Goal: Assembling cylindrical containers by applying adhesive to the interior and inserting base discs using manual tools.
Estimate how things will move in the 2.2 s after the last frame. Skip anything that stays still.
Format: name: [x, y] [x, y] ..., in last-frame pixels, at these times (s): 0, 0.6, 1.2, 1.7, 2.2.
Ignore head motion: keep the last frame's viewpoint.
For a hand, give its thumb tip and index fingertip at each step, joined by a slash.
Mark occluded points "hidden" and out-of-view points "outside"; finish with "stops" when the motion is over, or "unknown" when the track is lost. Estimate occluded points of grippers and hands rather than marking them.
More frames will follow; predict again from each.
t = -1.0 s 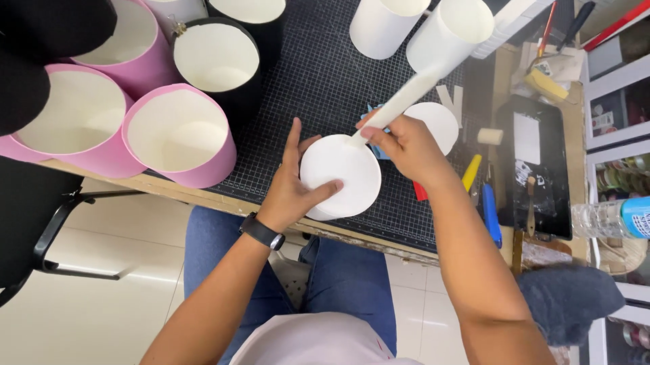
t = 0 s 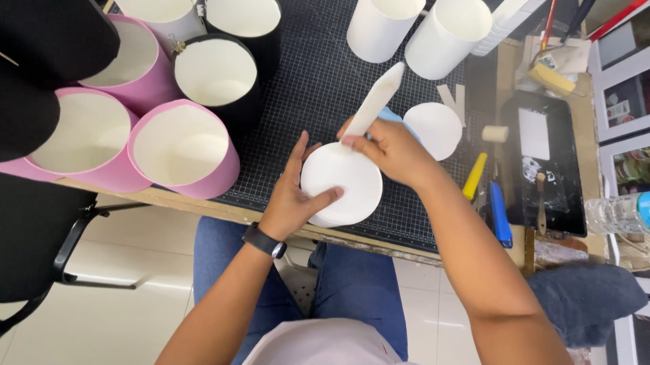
white bone folder tool: [373, 102] [401, 112] [412, 119] [415, 126] [420, 138]
right hand: [347, 136]/[342, 129] [365, 149]/[360, 138] [378, 145]/[373, 138] [384, 154]/[377, 146] [389, 169]/[381, 160]

